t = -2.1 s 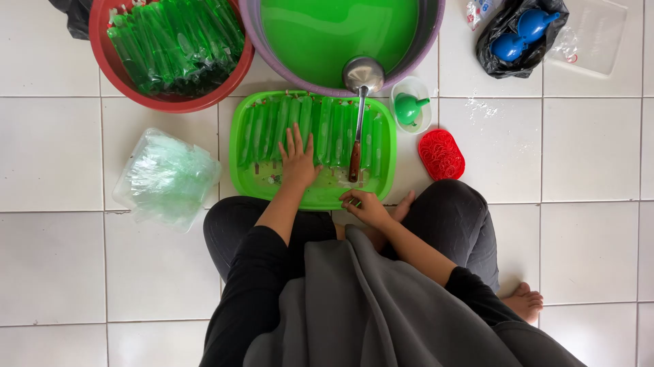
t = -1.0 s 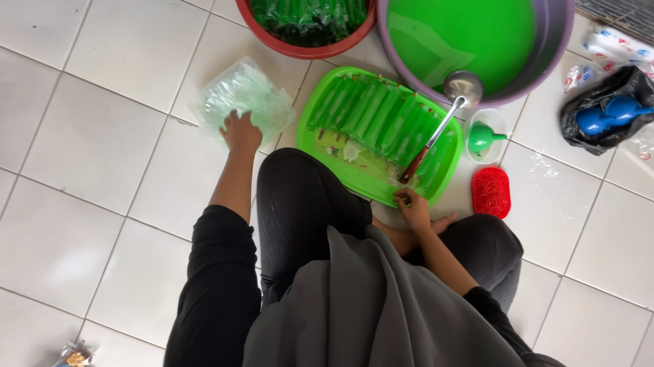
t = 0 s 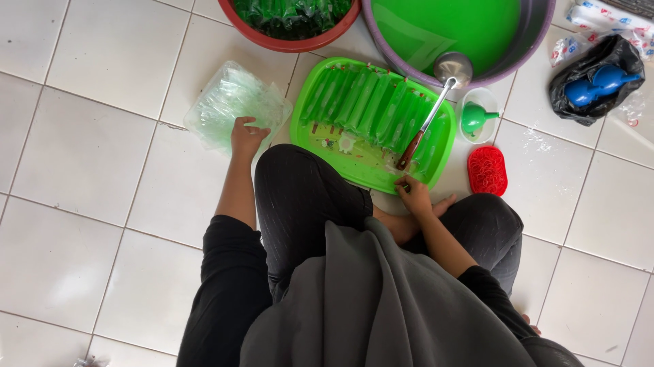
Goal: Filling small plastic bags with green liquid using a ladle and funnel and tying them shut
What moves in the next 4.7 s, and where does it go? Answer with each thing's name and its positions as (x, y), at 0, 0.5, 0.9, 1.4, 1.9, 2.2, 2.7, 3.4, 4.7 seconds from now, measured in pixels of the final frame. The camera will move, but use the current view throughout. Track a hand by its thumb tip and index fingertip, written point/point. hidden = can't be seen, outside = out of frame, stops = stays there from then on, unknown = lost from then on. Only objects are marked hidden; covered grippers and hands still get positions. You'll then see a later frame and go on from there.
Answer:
green plastic funnel: (475, 117) (475, 117) (475, 117) (475, 117) (475, 117) (475, 117) (475, 117) (475, 117) (482, 141)
small narrow clear plastic bag: hidden (253, 140) (249, 134) (224, 101) (216, 88) (218, 78) (251, 107) (408, 137) (450, 171)
left hand: (270, 131)/(254, 121) (270, 143)/(252, 140) (257, 141)/(251, 138) (204, 87)/(212, 96) (191, 80)/(198, 81) (183, 86)/(193, 81) (235, 109)/(243, 101) (391, 153)/(392, 133) (453, 184)/(451, 180)
right hand: (398, 185)/(395, 183) (398, 185)/(394, 182) (398, 184)/(394, 182) (398, 183)/(394, 181) (398, 183)/(395, 180) (397, 182)/(394, 179) (375, 175)/(374, 168) (402, 152)/(393, 145) (495, 165)/(493, 165)

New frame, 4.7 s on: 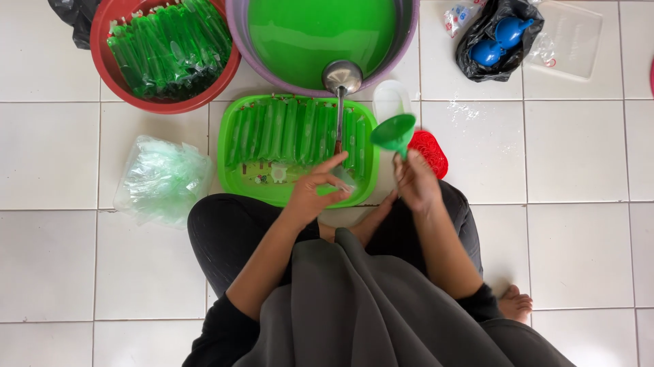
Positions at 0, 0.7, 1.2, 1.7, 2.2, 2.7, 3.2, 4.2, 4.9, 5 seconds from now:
green plastic funnel: (394, 134) (329, 183) (347, 174) (341, 171) (332, 171) (314, 179) (281, 169) (276, 146) stops
metal ladle with wooden handle: (340, 112) (340, 112) (340, 112) (340, 112) (340, 112) (340, 112) (340, 112) (324, 73) (311, 2) outside
small narrow clear plastic bag: (344, 181) (327, 219) (311, 197) (315, 198) (316, 194) hidden hidden hidden hidden hidden
left hand: (351, 193)/(349, 190) (334, 215)/(331, 208) (316, 199)/(310, 198) (318, 202)/(313, 202) (317, 196)/(311, 186) (314, 184)/(310, 177) (277, 177)/(272, 169) (274, 151)/(272, 156) (280, 151)/(277, 147) (278, 152)/(275, 146)
right hand: (411, 153)/(409, 154) (354, 201)/(350, 167) (372, 190)/(378, 185) (360, 193)/(367, 187) (346, 196)/(353, 189) (322, 209)/(329, 199) (332, 177)/(354, 151) (347, 98)/(346, 85) (336, 38)/(337, 18) (348, 35)/(348, 15)

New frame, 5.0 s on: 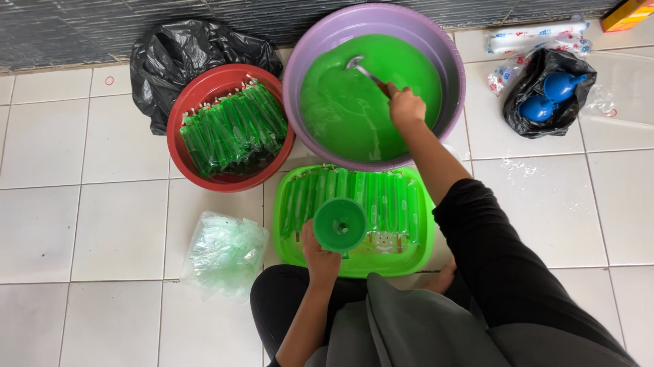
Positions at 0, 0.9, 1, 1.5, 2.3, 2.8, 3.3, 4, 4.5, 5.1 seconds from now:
green plastic funnel: (339, 224) (345, 227) (345, 227) (345, 229) (356, 236) (348, 231) (340, 229) (348, 233) (337, 233) (341, 232)
metal ladle with wooden handle: (366, 72) (372, 141) (358, 136) (344, 90) (396, 129) (338, 124) (375, 79) (405, 136) (358, 107) (424, 100)
left hand: (337, 229)/(334, 224) (339, 231)/(338, 227) (339, 232)/(338, 228) (342, 234)/(341, 228) (353, 241)/(351, 233) (345, 237)/(344, 231) (338, 234)/(335, 226) (345, 239)/(344, 231) (334, 238)/(333, 232) (333, 236)/(334, 233)
right hand: (391, 102)/(390, 85) (393, 166)/(396, 152) (381, 163)/(382, 147) (363, 115)/(366, 102) (416, 154)/(420, 141) (360, 144)/(363, 132) (390, 106)/(396, 94) (423, 152)/(429, 148) (379, 133)/(381, 118) (440, 134)/(448, 126)

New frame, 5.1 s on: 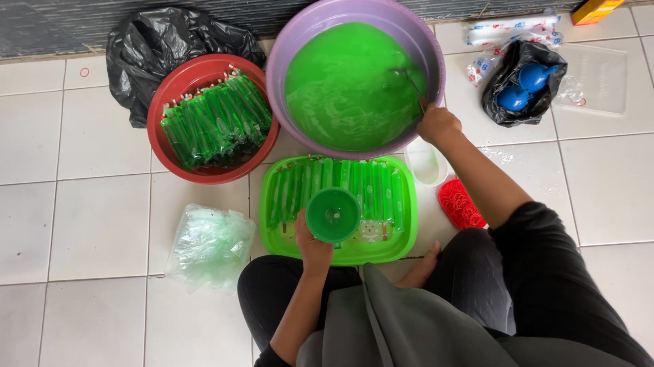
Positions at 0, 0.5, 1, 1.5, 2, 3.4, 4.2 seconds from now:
green plastic funnel: (333, 215) (327, 216) (303, 203) (312, 151) (333, 139) (337, 119) (333, 123)
metal ladle with wooden handle: (412, 84) (378, 136) (365, 135) (395, 116) (416, 97) (406, 120) (404, 128)
small narrow clear plastic bag: hidden hidden hidden (311, 183) (331, 172) (335, 154) (336, 159)
left hand: (325, 219)/(326, 216) (321, 218)/(321, 215) (297, 210)/(302, 222) (312, 171)/(309, 168) (335, 158)/(324, 155) (343, 133)/(331, 133) (342, 135)/(328, 138)
right hand: (426, 120)/(434, 113) (407, 155)/(415, 161) (396, 129)/(392, 126) (437, 113)/(431, 109) (491, 83)/(476, 84) (509, 123)/(489, 117) (508, 137)/(487, 129)

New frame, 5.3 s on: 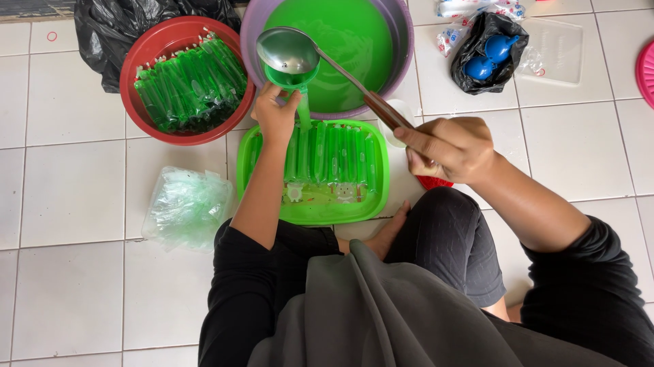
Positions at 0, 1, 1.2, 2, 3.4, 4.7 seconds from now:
green plastic funnel: (291, 75) (284, 71) (285, 70) (297, 74) (293, 77) (341, 136)
metal ladle with wooden handle: (342, 73) (366, 86) (367, 79) (361, 40) (374, 94) (366, 111)
left hand: (299, 93)/(295, 85) (295, 94)/(290, 86) (295, 93)/(291, 86) (308, 95)/(304, 86) (304, 101)/(299, 92) (332, 144)/(326, 159)
right hand: (407, 143)/(397, 134) (393, 96)/(390, 93) (416, 80)/(408, 76) (466, 52)/(451, 51) (409, 130)/(409, 118) (341, 148)/(364, 120)

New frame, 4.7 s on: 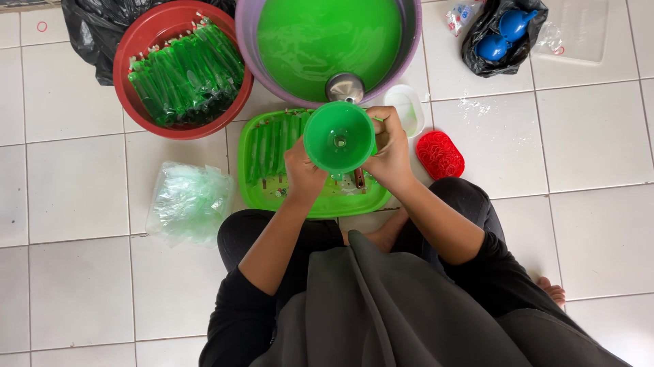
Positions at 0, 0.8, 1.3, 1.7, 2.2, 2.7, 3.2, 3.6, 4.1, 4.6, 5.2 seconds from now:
green plastic funnel: (339, 138) (392, 101) (408, 111) (403, 118) stops
small narrow clear plastic bag: hidden (345, 153) (330, 134) (351, 143) (347, 138) (341, 152) (330, 181) (335, 209) (336, 217) (336, 217) (316, 209)
red rubber band: hidden hidden hidden hidden hidden (439, 154) (391, 145) (337, 181) (339, 194) (343, 200) (346, 196)
left hand: (332, 143)/(325, 159) (352, 145)/(352, 136) (327, 118)/(332, 117) (343, 126)/(345, 131) (354, 149)/(350, 132) (339, 142)/(341, 130) (333, 158)/(340, 156) (332, 189)/(335, 187) (339, 215)/(336, 198) (343, 220)/(342, 213) (307, 194)/(309, 191)
right hand: (340, 149)/(364, 119) (371, 126)/(390, 103) (416, 119)/(421, 120) (440, 133)/(440, 127) (445, 156)/(439, 153) (440, 153)/(441, 151) (389, 146)/(392, 142) (333, 188)/(338, 181) (336, 199)/(340, 193) (342, 199)/(346, 192) (380, 173)/(379, 174)

